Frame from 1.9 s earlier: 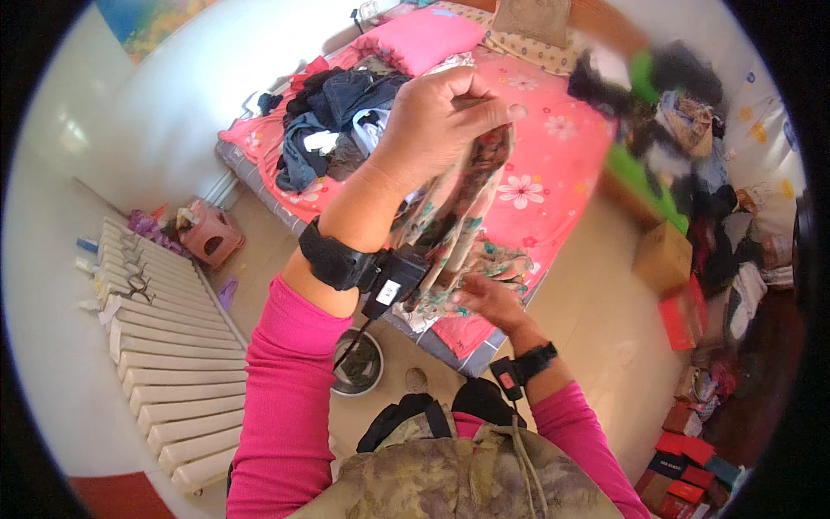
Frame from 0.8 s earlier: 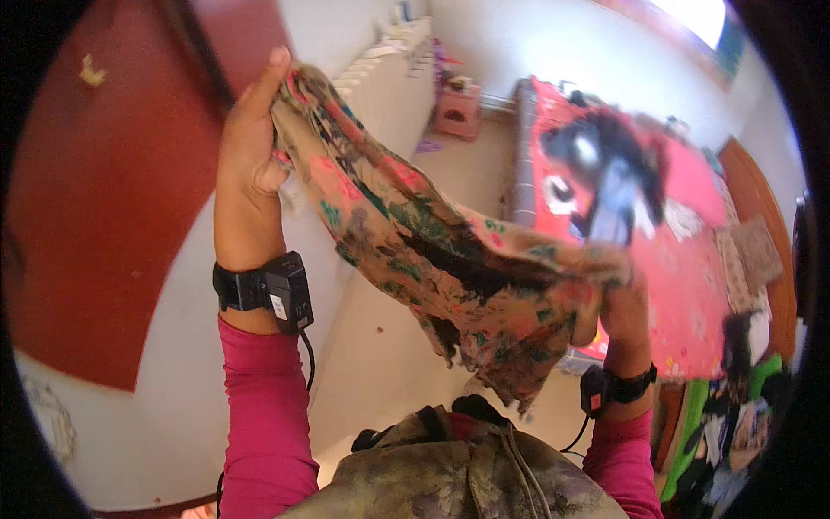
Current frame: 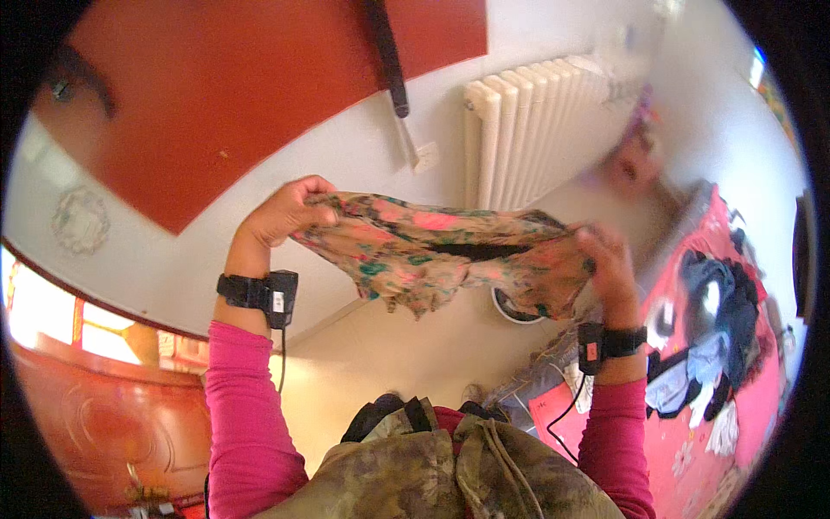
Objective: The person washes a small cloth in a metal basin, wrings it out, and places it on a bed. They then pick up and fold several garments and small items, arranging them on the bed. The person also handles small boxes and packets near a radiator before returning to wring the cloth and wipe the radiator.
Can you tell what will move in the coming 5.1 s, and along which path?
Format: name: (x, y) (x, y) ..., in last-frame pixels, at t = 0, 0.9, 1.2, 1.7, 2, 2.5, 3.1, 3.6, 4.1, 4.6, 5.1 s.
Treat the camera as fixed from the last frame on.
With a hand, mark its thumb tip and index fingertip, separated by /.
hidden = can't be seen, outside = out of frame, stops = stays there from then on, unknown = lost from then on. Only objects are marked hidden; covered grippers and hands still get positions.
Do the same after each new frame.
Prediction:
floral garment: (441, 253) (428, 304) (432, 316) (433, 311) (430, 314) (437, 315) (452, 315) (428, 312) (415, 331) (503, 311) (520, 327)
left hand: (339, 211)/(334, 198) (311, 240)/(306, 231) (305, 243)/(310, 236) (332, 262)/(336, 248) (330, 257)/(336, 246) (311, 219)/(317, 214) (450, 235)/(447, 236) (448, 263)/(454, 247) (416, 309)/(398, 287) (455, 356)/(458, 348) (471, 385)/(477, 363)
right hand: (578, 242)/(571, 233) (567, 289)/(561, 255) (571, 310)/(571, 289) (598, 266)/(601, 280) (602, 274)/(606, 291) (600, 282)/(612, 293) (500, 244)/(487, 240) (450, 285)/(468, 206) (460, 253)/(467, 230) (622, 180)/(618, 145) unknown

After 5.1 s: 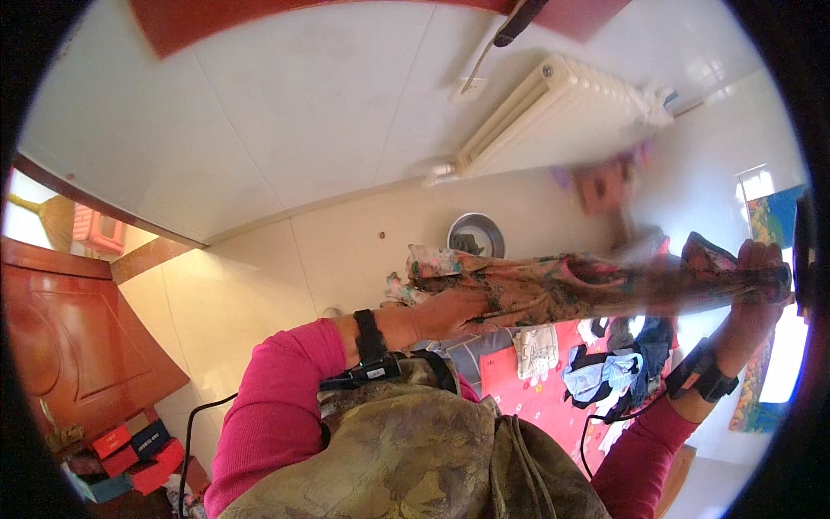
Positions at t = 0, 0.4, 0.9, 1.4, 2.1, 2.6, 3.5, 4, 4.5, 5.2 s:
floral garment: (584, 288) (599, 296) (586, 280) (581, 254) (492, 286) (493, 249) (538, 381) (618, 429) (595, 426) (557, 417)
left hand: (486, 332)/(495, 311) (491, 316)/(510, 294) (470, 267)/(485, 252) (457, 258)/(471, 221) (478, 239)/(497, 252) (473, 198)/(499, 210) (516, 326)/(512, 326) (652, 382)/(652, 378) (561, 398)/(564, 398) (523, 390)/(527, 393)
right hand: (788, 297)/(766, 256) (787, 317)/(767, 268) (735, 243)/(735, 232) (749, 242)/(757, 227) (534, 302)/(505, 320) (510, 287)/(476, 277) (546, 428)/(549, 417) (619, 468)/(632, 462) (546, 474)/(556, 468) (506, 460)/(512, 457)

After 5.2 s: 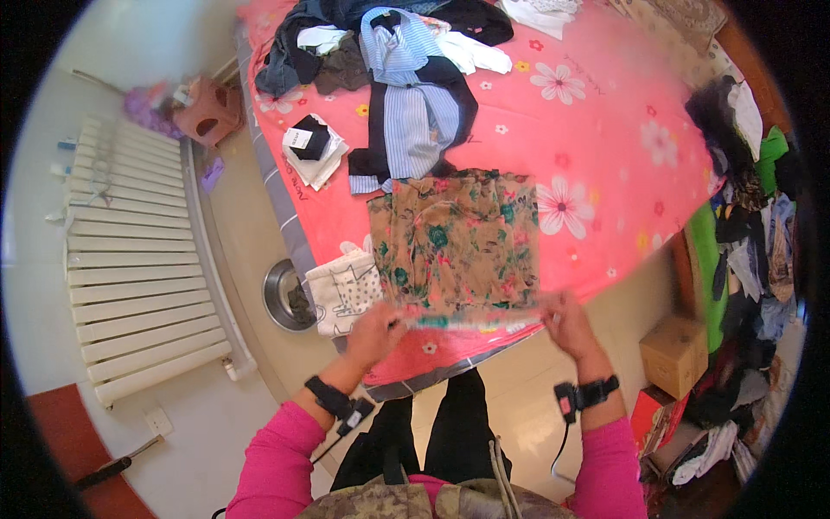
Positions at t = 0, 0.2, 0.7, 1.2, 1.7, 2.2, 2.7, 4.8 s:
floral garment: (460, 249) (469, 231) (452, 223) (413, 213) (422, 224) (426, 239) (398, 252) (398, 252)
folded white cat-print cloth: (344, 291) (344, 291) (344, 291) (344, 291) (344, 291) (344, 291) (339, 298) (423, 242)
left hand: (404, 327)/(412, 315) (390, 219)/(390, 203) (463, 289)/(459, 249) (425, 261)/(435, 263) (420, 253)/(418, 257) (349, 337)/(331, 338) (343, 309)/(346, 300) (377, 363)/(373, 362)
right hand: (546, 317)/(544, 305) (543, 207)/(548, 199) (519, 247)/(528, 234) (411, 245)/(422, 215) (446, 240)/(452, 220) (442, 289)/(452, 274) (353, 301)/(356, 287) (443, 274)/(460, 240)

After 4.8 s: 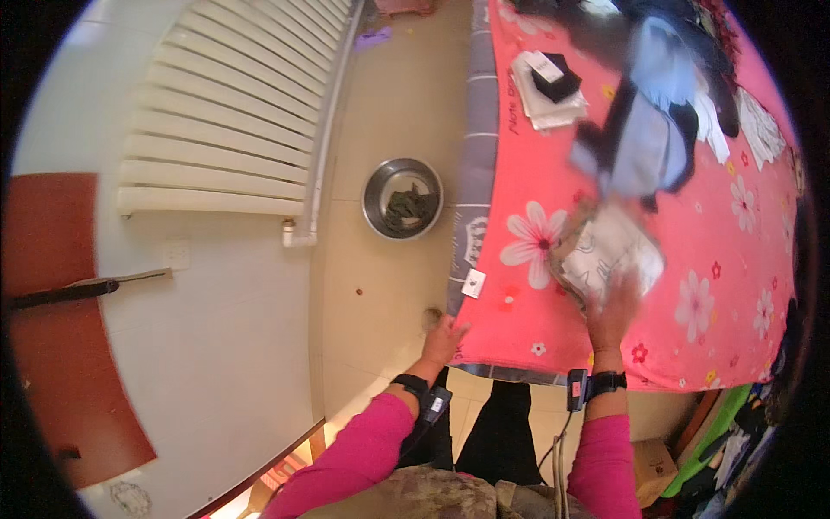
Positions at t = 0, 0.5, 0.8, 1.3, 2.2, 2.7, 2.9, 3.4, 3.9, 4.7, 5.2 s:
white packet with gold stripe: hidden (170, 29) (170, 29) (170, 29) (170, 29) (182, 33) (189, 40) (188, 55) (200, 22) (203, 3) outside
left hand: (471, 327)/(463, 322) (398, 340)/(398, 339) (321, 317)/(323, 315) (279, 265)/(282, 264) (243, 142)/(246, 146) (192, 42)/(194, 47) (186, 43)/(185, 50) (188, 59)/(187, 70) (202, 28)/(201, 36) (209, 8)/(207, 23) outside
right hand: (594, 292)/(628, 275) (571, 317)/(590, 292) (465, 295)/(475, 281) (424, 278)/(439, 270) (204, 14)/(183, 8) (187, 17)/(185, 22) (201, 3)/outside (202, 7)/(207, 2) (212, 7)/(206, 10) outside outside

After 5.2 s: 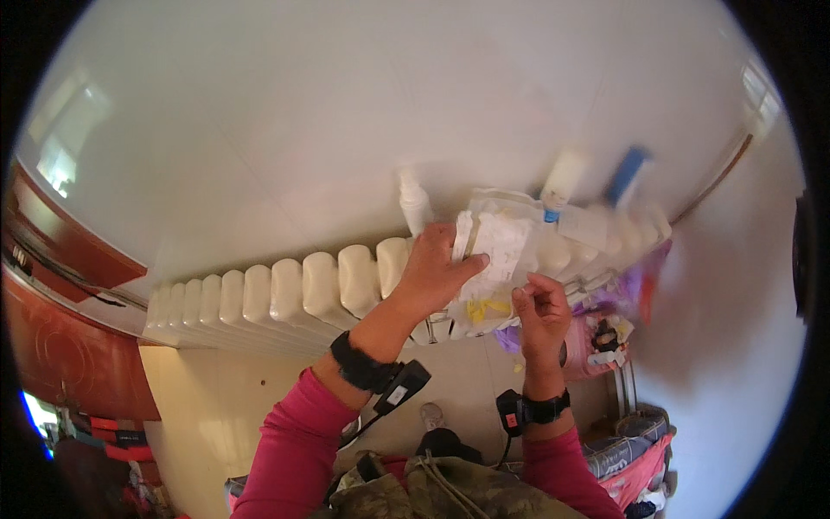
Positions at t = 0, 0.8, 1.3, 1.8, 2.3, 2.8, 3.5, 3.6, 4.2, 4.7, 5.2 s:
white packet with gold stripe: (490, 249) (479, 263) (258, 453) outside outside outside outside outside hidden hidden hidden
clear plastic bag with yellow pieces: (499, 272) (484, 256) (278, 435) outside outside outside outside outside hidden hidden hidden
small white spray bottle: (415, 201) (415, 201) (422, 196) (307, 309) outside outside outside outside hidden hidden hidden
small blue and white box: (628, 176) (628, 176) (628, 176) (628, 176) (628, 176) (628, 176) (628, 176) (628, 176) (628, 176) (614, 169) (607, 167)
left hand: (480, 259)/(470, 244) (473, 276)/(457, 255) (274, 449)/(264, 434) outside outside outside outside outside (364, 317)/(357, 301) (533, 211)/(496, 173) (541, 209)/(530, 179)
right hand: (516, 295)/(528, 277) (543, 275)/(552, 255) (424, 210)/(447, 186) (319, 307)/(322, 283) (304, 518)/(292, 517) outside (316, 446)/(306, 434) (328, 421)/(320, 406) (606, 288)/(624, 275) (593, 189)/(619, 175) (590, 180)/(609, 178)

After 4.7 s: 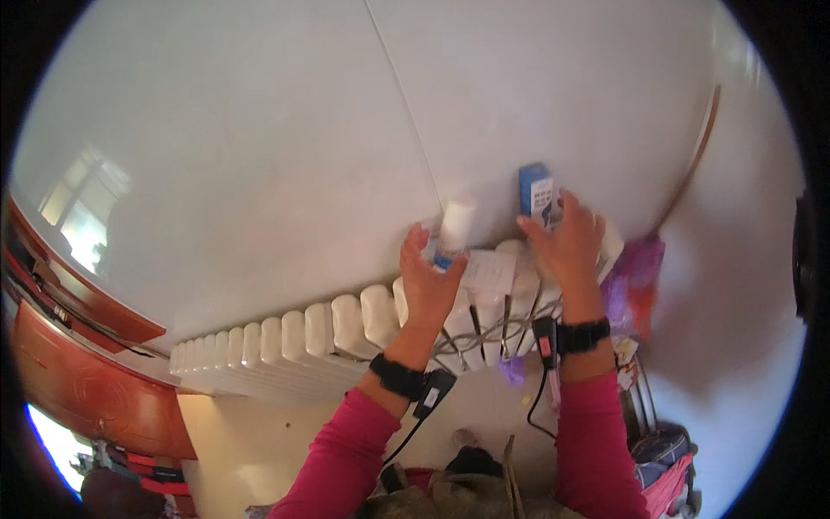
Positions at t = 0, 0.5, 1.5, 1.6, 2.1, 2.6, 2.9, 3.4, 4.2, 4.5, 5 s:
white bottle with blue cap: (453, 234) (474, 226) outside outside outside outside outside hidden hidden hidden hidden
small blue and white box: (537, 196) (527, 197) outside outside outside outside outside hidden hidden hidden hidden
small clear packet with red mark: (570, 240) (570, 240) (570, 240) (570, 240) (570, 240) (570, 240) (570, 240) (570, 240) (605, 197) (636, 211) hidden
white clothing tag with string: (489, 271) (489, 271) (489, 271) (489, 271) (489, 271) (489, 271) (489, 271) (489, 271) (498, 241) (471, 236) (507, 330)
left hand: (463, 259)/(419, 229) (471, 255)/(453, 228) (489, 513)/(505, 496) outside/(523, 507) outside outside (515, 485)/(530, 471) (462, 332)/(464, 309) (478, 264)/(484, 248) (461, 245)/(463, 239) (491, 347)/(497, 338)
right hand: (528, 221)/(563, 196) (522, 213)/(545, 204) outside outside outside outside outside (579, 336)/(592, 319) (621, 217)/(624, 203) (654, 227)/(663, 209) (528, 320)/(518, 298)

